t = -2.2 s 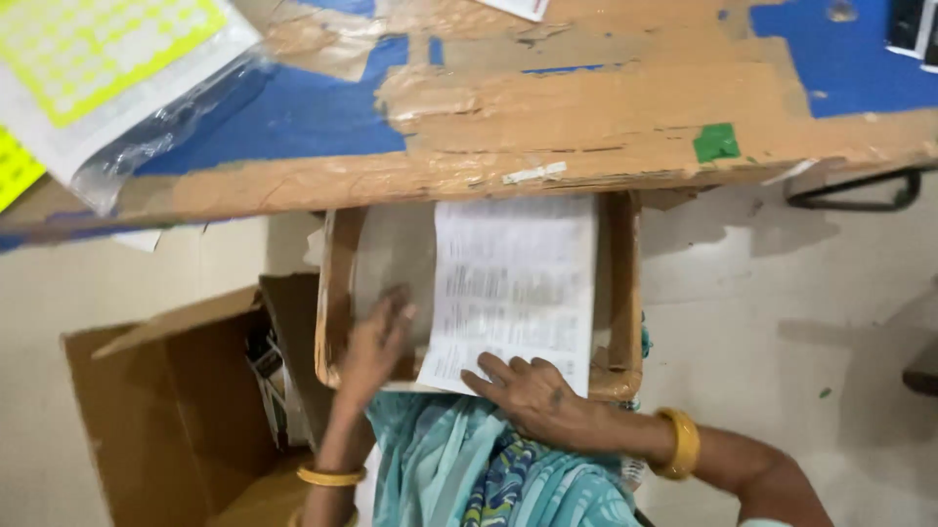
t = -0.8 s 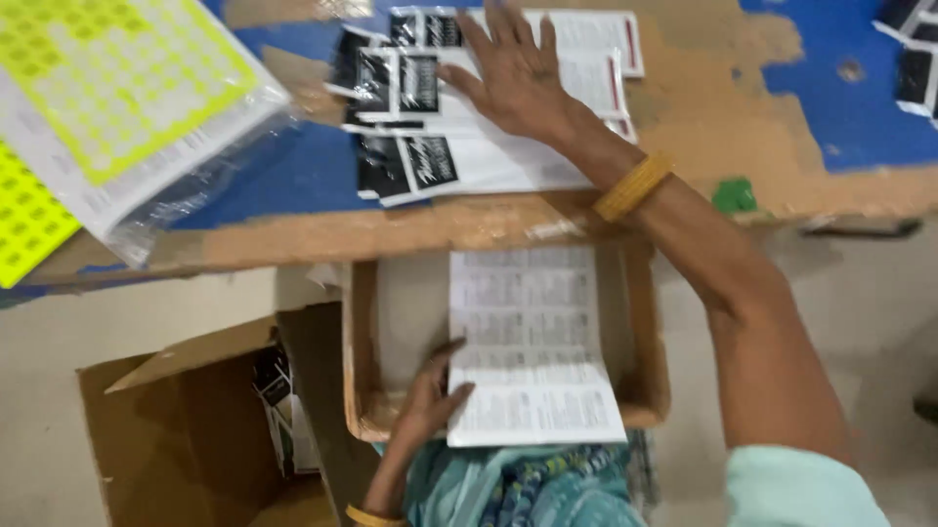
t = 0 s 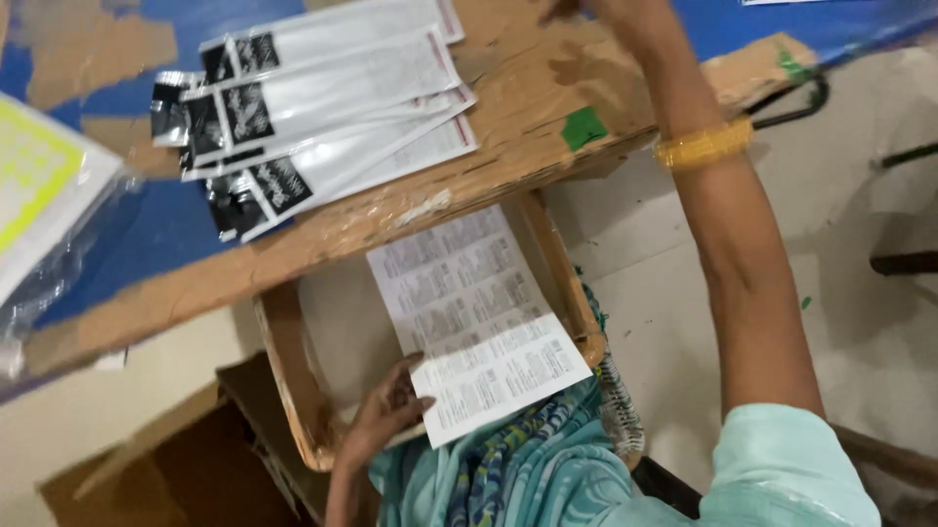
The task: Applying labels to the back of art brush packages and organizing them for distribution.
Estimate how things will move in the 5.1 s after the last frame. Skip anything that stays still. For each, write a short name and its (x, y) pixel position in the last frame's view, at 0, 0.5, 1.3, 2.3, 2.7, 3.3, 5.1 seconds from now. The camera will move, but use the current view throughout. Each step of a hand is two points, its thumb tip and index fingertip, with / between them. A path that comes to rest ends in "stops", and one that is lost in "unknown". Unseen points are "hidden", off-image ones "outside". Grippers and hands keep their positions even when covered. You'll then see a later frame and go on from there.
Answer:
white sheet of printed labels: (472, 322) (451, 330) (444, 324) stops
green brush package with yellow sticker: hidden hidden hidden outside outside outside (20, 75)
left hand: (427, 393)/(417, 353) (390, 380)/(366, 343) outside outside outside outside outside
right hand: (526, 54)/(523, 11) (505, 181)/(503, 142) outside outside outside outside unknown

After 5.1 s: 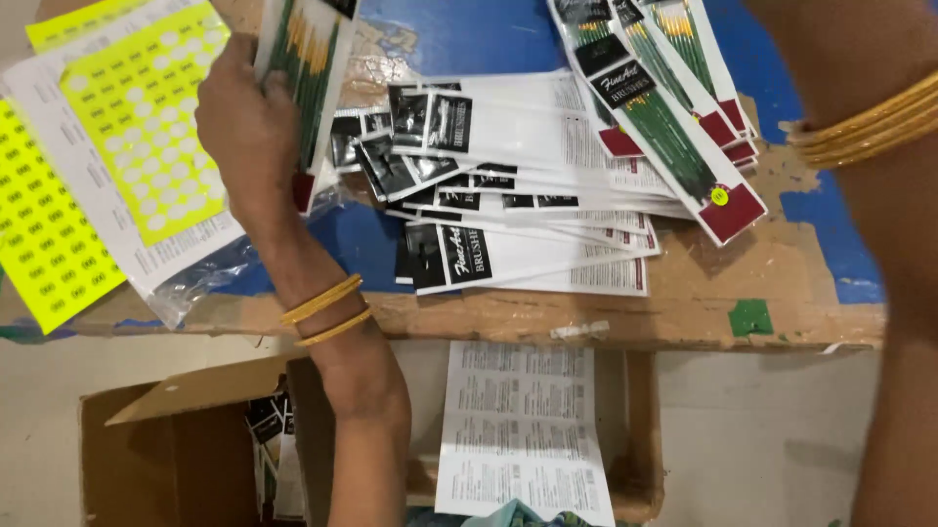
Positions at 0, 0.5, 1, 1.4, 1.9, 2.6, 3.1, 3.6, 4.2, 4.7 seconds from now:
white sheet of printed labels: (523, 435) (523, 435) (523, 435) (523, 435) (523, 435) (523, 435) (523, 435) (523, 435) (552, 395) (563, 413)
bunch of green brush packages: (660, 105) (660, 105) (660, 105) (658, 90) (678, 58) (605, 171) (584, 137) (591, 180) stops
green brush package with yellow sticker: (308, 81) (246, 88) (485, 175) (484, 157) (484, 157) hidden hidden hidden hidden hidden
left hand: (282, 81)/(256, 45) (297, 44)/(317, 40) (331, 193)/(236, 165) (627, 102)/(614, 61) (632, 70)/(633, 58) (363, 113)/(340, 75) (537, 205)/(552, 136) (485, 374)/(493, 350) (478, 404)/(451, 359) (507, 400)/(489, 381)

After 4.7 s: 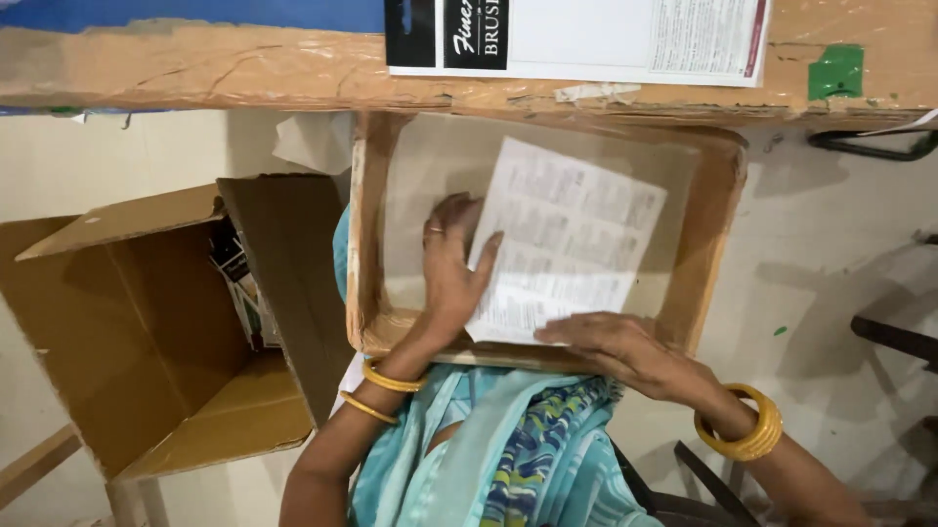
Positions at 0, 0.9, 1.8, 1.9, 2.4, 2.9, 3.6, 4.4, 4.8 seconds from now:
white sheet of printed labels: (564, 246) (541, 259) (528, 266) (529, 266) (545, 247) stops
small white printed label: hidden (578, 165) (560, 156) (610, 155) (544, 216) (611, 57) (660, 7) outside outside
left hand: (499, 228)/(479, 203) (482, 215)/(483, 189) (470, 220)/(472, 200) (462, 222)/(462, 202) (511, 241)/(515, 202) (575, 71)/(572, 42) (605, 23)/outside outside outside
right hand: (581, 363)/(540, 343) (524, 207)/(517, 167) (591, 149)/(582, 148) (650, 144)/(633, 139) (576, 262)/(590, 194) outside (727, 19)/(757, 6) (671, 4)/(682, 3) outside

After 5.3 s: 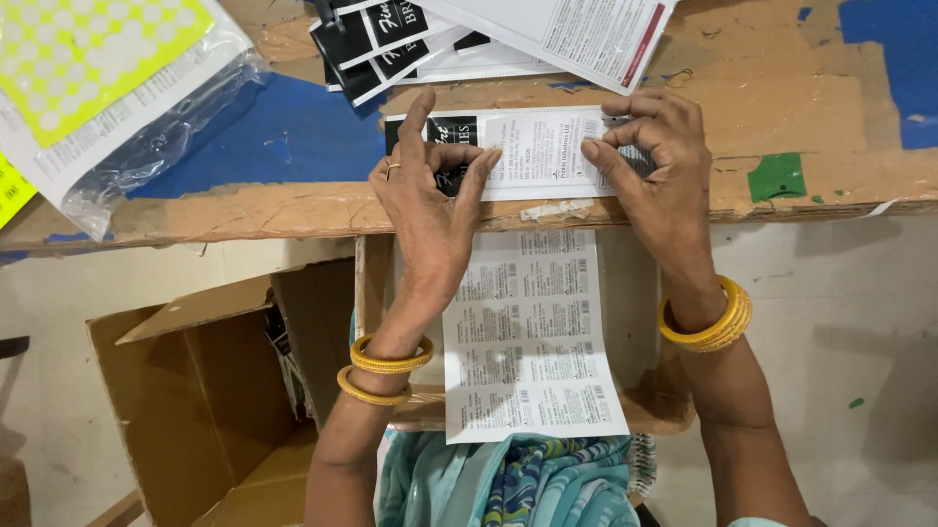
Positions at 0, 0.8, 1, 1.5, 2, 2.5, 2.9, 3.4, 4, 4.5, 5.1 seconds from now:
white sheet of printed labels: (528, 337) (528, 337) (528, 337) (538, 331) (527, 333) (528, 371) (528, 373) (529, 375) (523, 371) (535, 321) (524, 337)
black and white FineArt brush package: (531, 152) (541, 154) (546, 188) (489, 339) stops
small white printed label: (542, 151) (539, 155) (550, 187) (494, 335) stops
small white printed label: hidden hidden hidden hidden hidden (540, 287) (539, 301) (539, 296) (541, 285) (490, 417) (658, 345)
left hand: (495, 162)/(430, 92) (468, 194)/(451, 134) (427, 282)/(418, 267) (522, 260)/(511, 220) (534, 279)/(505, 224) (520, 285)/(525, 273) (524, 294)/(536, 284) (517, 293)/(535, 281) (538, 269)/(532, 270) (573, 248)/(581, 231) (534, 119)/(568, 79)
right hand: (583, 149)/(602, 147) (494, 249)/(527, 134) (571, 248)/(606, 163) (575, 252)/(601, 230) (571, 274)/(599, 238) (549, 291)/(556, 268) (546, 299)/(552, 285) (548, 293)/(555, 282) (544, 290)/(551, 284) (520, 448)/(515, 440) (720, 343)/(743, 347)

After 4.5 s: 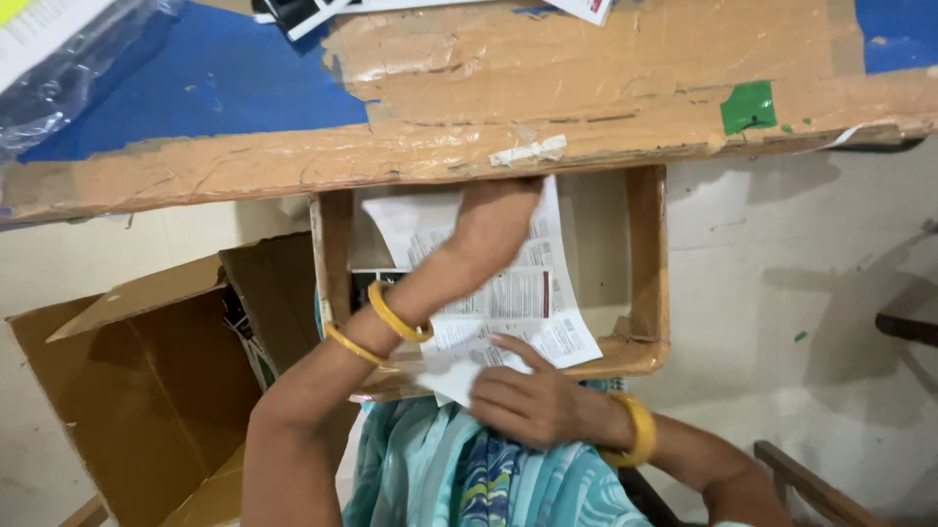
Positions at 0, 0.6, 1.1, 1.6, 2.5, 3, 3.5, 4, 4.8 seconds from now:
white sheet of printed labels: (498, 278) (486, 290) (486, 290) (486, 290) (486, 290) (486, 290) (486, 290) (486, 290) (492, 303)
black and white FineArt brush package: hidden (504, 46) (484, 73) (484, 73) (484, 73) (484, 73) (495, 66) (486, 299) (519, 305)
small white printed label: (457, 378) (620, 288) (530, 186) (501, 105) (487, 65) (487, 67) (484, 67) (506, 304) (519, 304)
left hand: (533, 201)/(541, 183) (485, 56)/(518, 10) (485, 246)/(468, 167) (442, 116)/(378, 40) (432, 69)/outside (438, 73)/outside (450, 109)/(443, 62) (403, 239)/(411, 230) (523, 200)/(522, 186)
right hand: (489, 405)/(483, 398) (680, 280)/(703, 281) (608, 180)/(630, 175) (563, 99)/(587, 98) (541, 58)/(555, 56) (537, 62)/(554, 62) (438, 157)/(467, 26) (550, 332)/(536, 263) (528, 238)/(531, 217)

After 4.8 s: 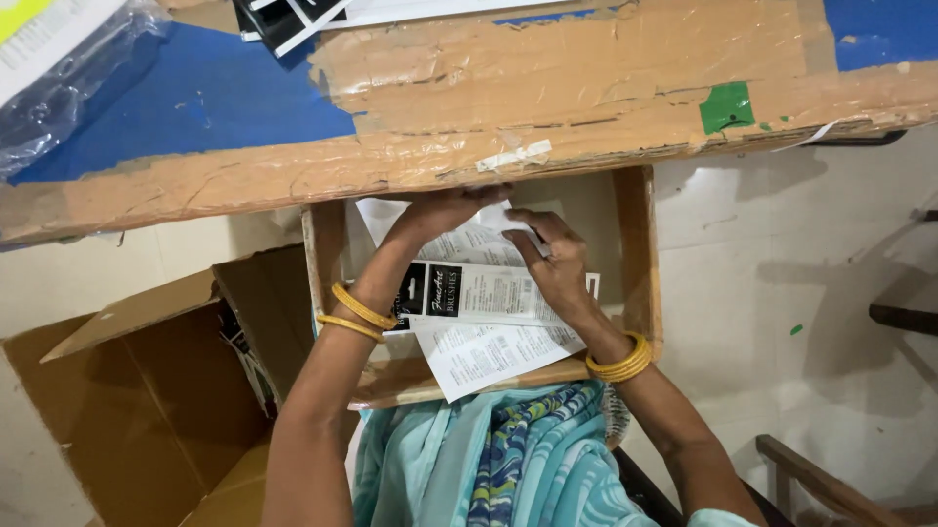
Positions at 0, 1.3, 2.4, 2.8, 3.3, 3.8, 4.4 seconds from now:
white sheet of printed labels: (476, 300) (505, 293) stops
black and white FineArt brush package: hidden outside (525, 77) stops
small white printed label: (501, 218) (667, 288) (597, 248) (523, 198) (525, 149) (528, 87) (520, 76)
left hand: (505, 194)/(504, 179) outside (514, 207)/(508, 135) (470, 202)/(455, 174) (463, 161)/(443, 112) (469, 110)/outside (463, 84)/outside
right hand: (511, 232)/(513, 211) (724, 282)/(745, 290) (646, 228)/(665, 225) (588, 195)/(616, 177) (614, 141)/(654, 90) (587, 82)/(604, 77) (571, 73)/(586, 62)

